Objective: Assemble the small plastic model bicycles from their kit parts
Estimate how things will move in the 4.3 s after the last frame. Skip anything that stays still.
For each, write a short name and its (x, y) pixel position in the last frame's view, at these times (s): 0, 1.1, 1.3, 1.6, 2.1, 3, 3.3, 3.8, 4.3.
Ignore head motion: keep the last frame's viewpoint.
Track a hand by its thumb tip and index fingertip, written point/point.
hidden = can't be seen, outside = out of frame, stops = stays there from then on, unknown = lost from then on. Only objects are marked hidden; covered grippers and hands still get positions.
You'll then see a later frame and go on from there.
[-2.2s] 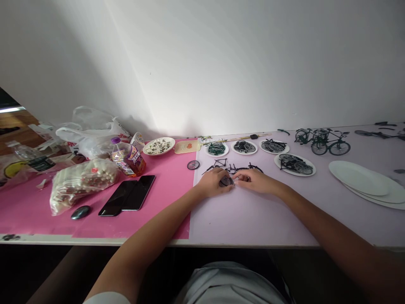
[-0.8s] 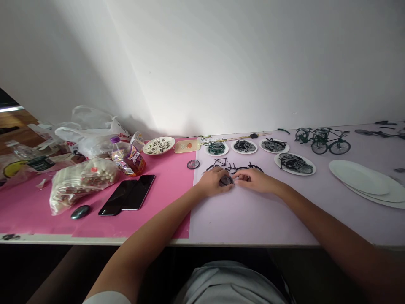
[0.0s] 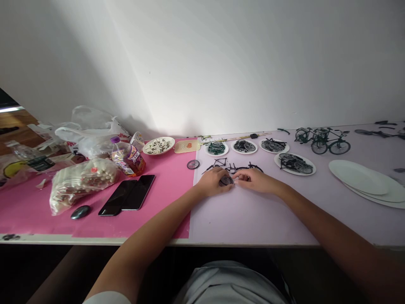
left hand: (233, 187)/(229, 180) (234, 185)/(231, 174) (234, 185)/(231, 174) (235, 186)/(232, 174) (234, 186)/(232, 175) (229, 185)/(230, 175) (227, 181)/(227, 177) (225, 178)/(226, 176) (227, 178)/(227, 172)
right hand: (236, 183)/(232, 180) (233, 179)/(237, 185) (233, 179)/(238, 185) (233, 180)/(239, 185) (234, 175)/(238, 185) (234, 176)/(235, 181) (240, 163)/(240, 169) (261, 148)/(256, 153) (243, 163)/(241, 164)

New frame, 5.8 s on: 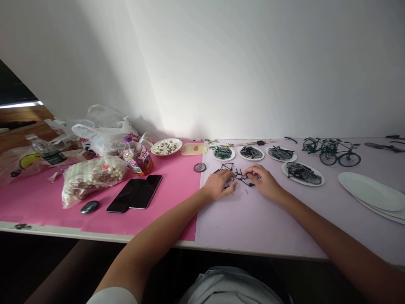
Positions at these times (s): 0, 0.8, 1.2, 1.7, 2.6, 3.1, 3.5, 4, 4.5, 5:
left hand: (235, 184)/(235, 179) (237, 187)/(237, 185) (238, 188)/(236, 184) (239, 188)/(236, 174) (242, 190)/(236, 173) (242, 190)/(238, 172) (242, 190)/(240, 172) (238, 190)/(240, 176) (236, 191)/(240, 177) (240, 192)/(240, 177)
right hand: (247, 173)/(244, 176) (243, 179)/(238, 182) (241, 180)/(235, 183) (240, 180)/(240, 180) (238, 180)/(242, 188) (238, 180)/(244, 188) (237, 182)/(240, 189) (236, 185)/(240, 191) stops

